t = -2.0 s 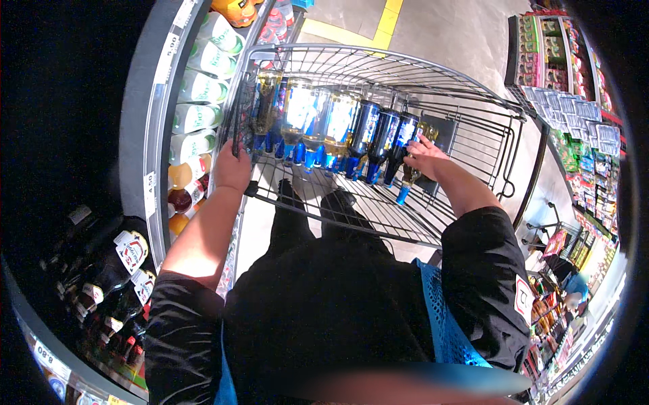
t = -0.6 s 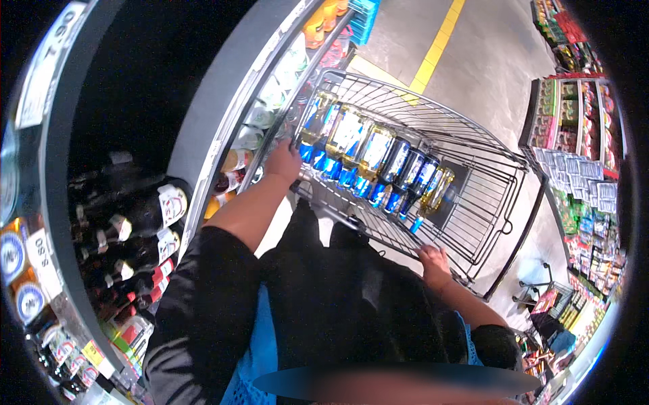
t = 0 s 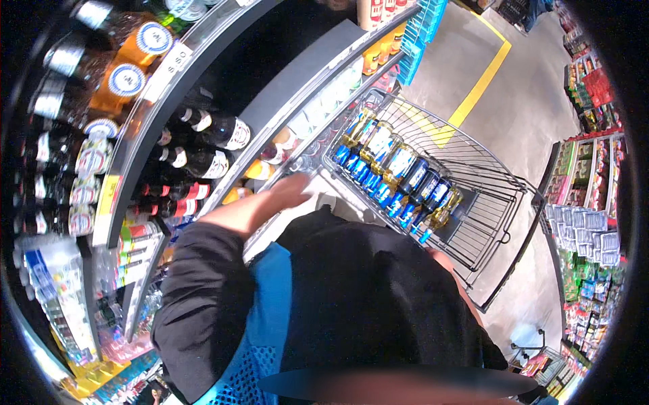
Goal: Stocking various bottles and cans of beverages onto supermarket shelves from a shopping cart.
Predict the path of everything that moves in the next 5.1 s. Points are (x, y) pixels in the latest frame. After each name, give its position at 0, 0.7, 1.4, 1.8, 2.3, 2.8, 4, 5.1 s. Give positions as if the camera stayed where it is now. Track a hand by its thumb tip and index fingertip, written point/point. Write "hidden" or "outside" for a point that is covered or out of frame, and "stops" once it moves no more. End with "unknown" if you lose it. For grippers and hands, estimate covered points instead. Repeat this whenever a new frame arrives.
wire shopping cart: (431, 192) (431, 185) (429, 173) (434, 170) (431, 181) (438, 200) (413, 216) (432, 206)
left hand: (309, 197)/(307, 177) (245, 270)/(238, 264) (226, 299)/(232, 298) (231, 270)/(227, 273) (234, 292)/(231, 288) (267, 289)/(269, 283) (224, 276)/(223, 275) (257, 256)/(255, 255)
right hand: (420, 254)/(426, 250) (419, 249)/(427, 243) (432, 239)/(442, 232) (435, 239)/(443, 228) (426, 250)/(435, 237) (423, 261)/(423, 247) (404, 270)/(418, 268) (420, 264)/(429, 264)

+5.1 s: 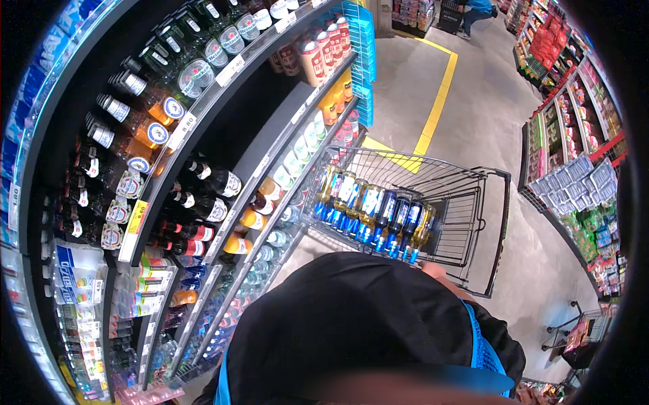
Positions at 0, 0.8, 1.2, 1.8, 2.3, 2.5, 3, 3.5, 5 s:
wire shopping cart: (406, 215) (421, 199) (421, 184) (424, 171) (434, 159) (436, 156) (429, 155) (430, 161) (424, 146)
tall beige and red beer can: (313, 63) (313, 63) (313, 63) (313, 63) (313, 63) (313, 63) (310, 66) (308, 68) (439, 159)
left hand: (262, 296)/(261, 297) (274, 289)/(269, 290) (266, 253)/(268, 253) (264, 240)/(265, 238) (309, 181)/(309, 178) (306, 124)/(302, 116) (313, 69)/(289, 59) (314, 67)/(290, 57) (302, 78)/(294, 64)
right hand: (409, 268)/(420, 268) (431, 247)/(439, 252) (437, 235)/(446, 240) (441, 224)/(443, 222) (447, 207)/(445, 206) (447, 205)/(444, 204) (448, 207)/(445, 204) (448, 208)/(443, 207) (432, 159)/(448, 160)

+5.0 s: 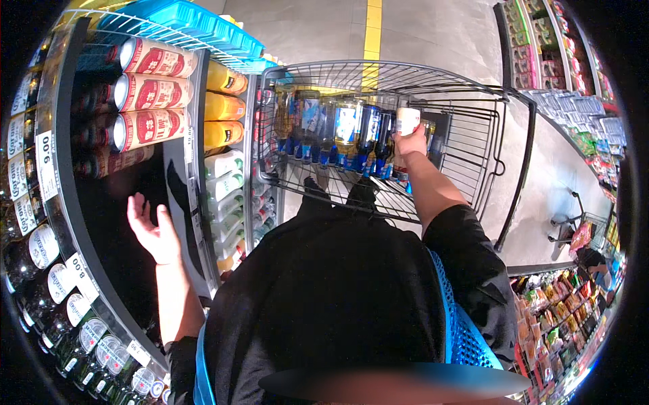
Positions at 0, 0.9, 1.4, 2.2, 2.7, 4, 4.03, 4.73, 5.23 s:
tall beige and red beer can: (150, 129) (149, 126) (144, 151) (354, 134) (377, 124) stops
tall beige and red beer can: (152, 92) (152, 92) (152, 92) (152, 92) (152, 92) (153, 93) (150, 96) (304, 158) (348, 119)
left hand: (158, 207)/(133, 196) (143, 147)/(113, 155) (147, 154)/(118, 158) (261, 197)/(262, 159) (140, 184)/(116, 174) (152, 86)/(134, 96) (149, 90)/(132, 98) (303, 204)/(324, 191) (206, 204)/(179, 180)
right hand: (397, 133)/(419, 125) (395, 134)/(420, 127) (406, 142)/(426, 133) (347, 130)/(352, 120) (367, 131)/(395, 116) (393, 161)/(409, 142) (393, 161)/(408, 144) (309, 142)/(299, 149) (338, 126)/(373, 107)

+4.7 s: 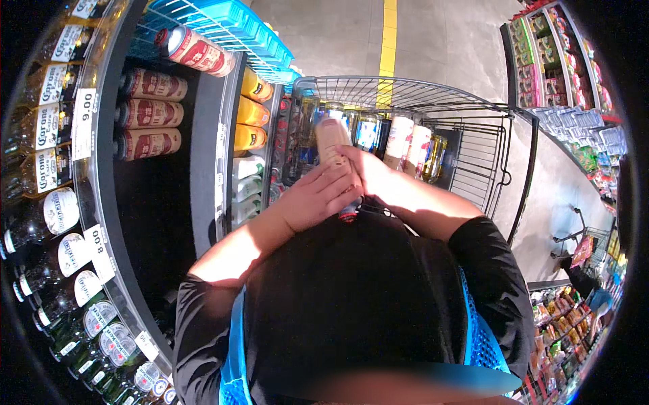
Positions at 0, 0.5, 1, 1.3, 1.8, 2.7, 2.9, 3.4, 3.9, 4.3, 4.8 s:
tall beige and red beer can: (337, 160) (369, 131) (361, 133) stops
tall beige and red beer can: (200, 53) (200, 53) (200, 53) (200, 53) (200, 53) (241, 130) (323, 169) (382, 144) (327, 122) (315, 120) (315, 121)
left hand: (332, 203)/(354, 190) (233, 200)/(209, 173) (237, 208)/(212, 183) (201, 166)/(168, 153) (173, 89)/(164, 103) (256, 155)/(203, 134) (317, 200)/(327, 187) (260, 192)/(244, 162) (233, 211)/(208, 183) (234, 208)/(210, 186) (234, 209)/(213, 186)
right hand: (338, 148)/(327, 154) (358, 139)/(391, 122) (352, 141)/(386, 126) (365, 148)/(377, 135) (394, 179)/(403, 160) (363, 177)/(356, 164) (337, 152)/(317, 160) (371, 144)/(385, 128) (317, 130)/(346, 116) (308, 129)/(341, 110) (309, 129)/(340, 113)

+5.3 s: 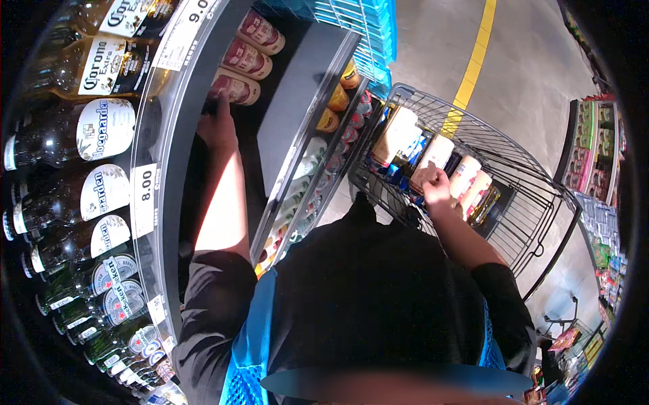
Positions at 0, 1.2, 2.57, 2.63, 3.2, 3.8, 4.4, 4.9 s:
tall beige and red beer can: (233, 88) (398, 191) (415, 143) (416, 143) (417, 145) stops
tall beige and red beer can: (246, 60) (246, 60) (246, 60) (246, 60) (246, 60) (253, 60) (250, 91) (416, 184)
left hand: (227, 94)/(190, 94) (388, 227)/(403, 211) (301, 179)/(283, 144) (301, 179)/(282, 144) (295, 175)/(274, 143) (237, 40)/(207, 46) (223, 88)/(200, 84) (374, 199)/(393, 186)
right hand: (421, 177)/(430, 167) (409, 172)/(380, 177) (402, 147)/(432, 151) (401, 148)/(432, 151) (411, 162)/(417, 161) (436, 208)/(448, 195) (430, 210)/(436, 200) (413, 175)/(390, 178)

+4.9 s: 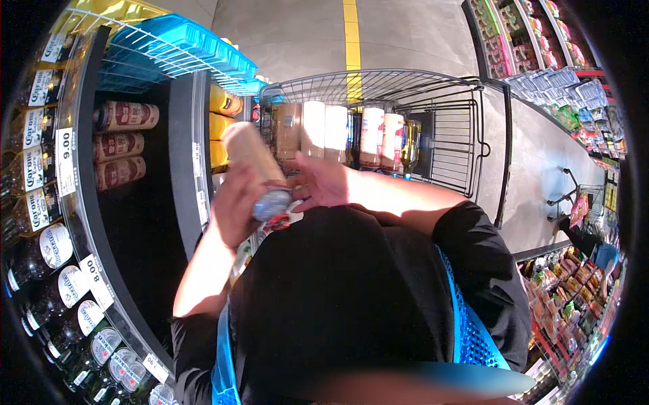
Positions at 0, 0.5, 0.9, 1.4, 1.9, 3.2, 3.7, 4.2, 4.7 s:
tall beige and red beer can: (258, 172) (412, 142) stops
tall beige and red beer can: (130, 115) (130, 115) (130, 115) (130, 115) (136, 116) (368, 132) (361, 133) stops
left hand: (267, 200)/(262, 182) (271, 194)/(269, 159) (220, 215)/(203, 188) (143, 175)/(124, 171) (123, 97)/(108, 112) (255, 181)/(246, 149) (222, 200)/(202, 176) (209, 196)/(187, 177) (126, 172)/(110, 180)
right hand: (296, 160)/(283, 173) (403, 141)/(411, 141) (401, 147)/(420, 142) (407, 152)/(423, 145) (421, 165)/(436, 159) (357, 130)/(370, 123) (346, 140)/(375, 128) (349, 142)/(376, 130) (382, 159)/(398, 144)

